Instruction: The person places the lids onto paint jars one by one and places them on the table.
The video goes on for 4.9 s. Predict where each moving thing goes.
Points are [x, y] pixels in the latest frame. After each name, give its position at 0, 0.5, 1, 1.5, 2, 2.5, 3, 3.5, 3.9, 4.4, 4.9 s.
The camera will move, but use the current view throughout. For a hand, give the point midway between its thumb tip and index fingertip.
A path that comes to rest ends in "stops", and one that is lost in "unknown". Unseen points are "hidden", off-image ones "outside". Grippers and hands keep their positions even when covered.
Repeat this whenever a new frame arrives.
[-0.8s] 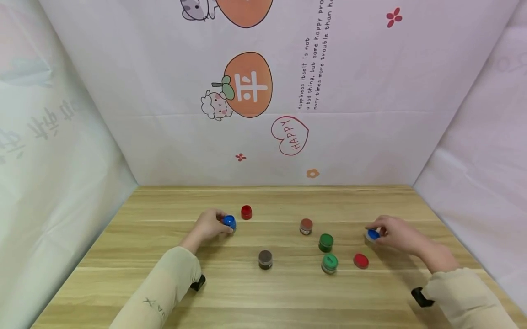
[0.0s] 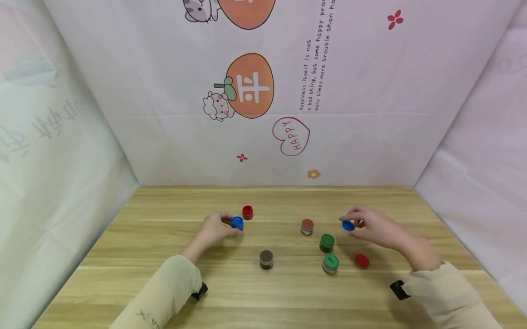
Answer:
blue paint jar: [237, 224] [250, 228] [262, 231] [270, 233] [271, 234] stops
blue jar lid: [348, 226] [326, 222] [303, 220] [284, 221] [277, 226] stops
left hand: [244, 227] [256, 229] [268, 233] [276, 234] [277, 236] stops
right hand: [349, 227] [328, 225] [304, 224] [287, 225] [279, 230] stops

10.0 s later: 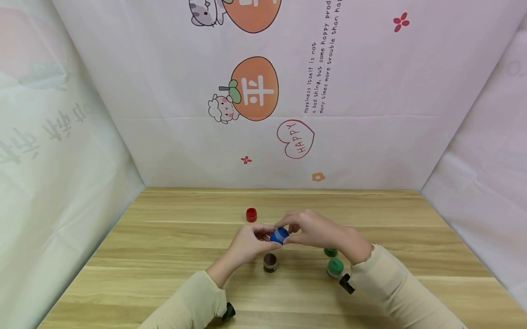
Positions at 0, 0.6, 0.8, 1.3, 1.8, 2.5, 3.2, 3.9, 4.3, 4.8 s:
blue paint jar: [278, 238] [278, 238] [277, 237] [276, 235] [280, 230] [297, 247] [300, 268] stops
blue jar lid: [282, 232] [284, 232] [283, 231] [282, 230] [285, 223] [301, 241] [302, 262] stops
left hand: [284, 238] [285, 237] [285, 238] [284, 236] [285, 228] [255, 203] [255, 214] [258, 215] [255, 214] [253, 215]
right hand: [283, 238] [283, 238] [283, 237] [281, 233] [285, 227] [301, 245] [303, 267] [305, 264] [303, 262] [310, 256]

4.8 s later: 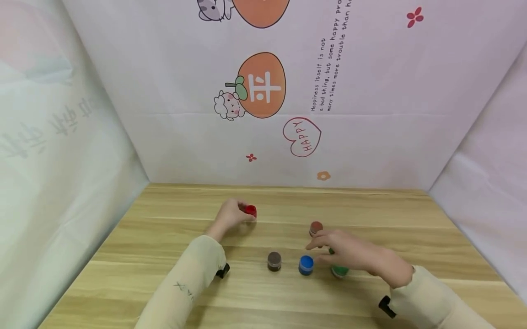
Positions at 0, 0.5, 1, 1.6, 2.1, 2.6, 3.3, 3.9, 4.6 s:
red paint jar: [250, 212] [251, 216] [257, 221] [263, 226] [263, 227] [265, 229] [274, 231] [281, 233] [283, 235]
red jar lid: hidden [374, 269] [374, 269] [374, 267] [372, 258] [352, 240] [326, 229] [302, 228] [288, 230]
left hand: [258, 213] [259, 217] [264, 223] [269, 227] [270, 228] [272, 231] [280, 232] [286, 235] [288, 236]
right hand: [316, 256] [335, 251] [370, 263] [375, 273] [374, 262] [352, 243] [328, 233] [305, 232] [290, 234]

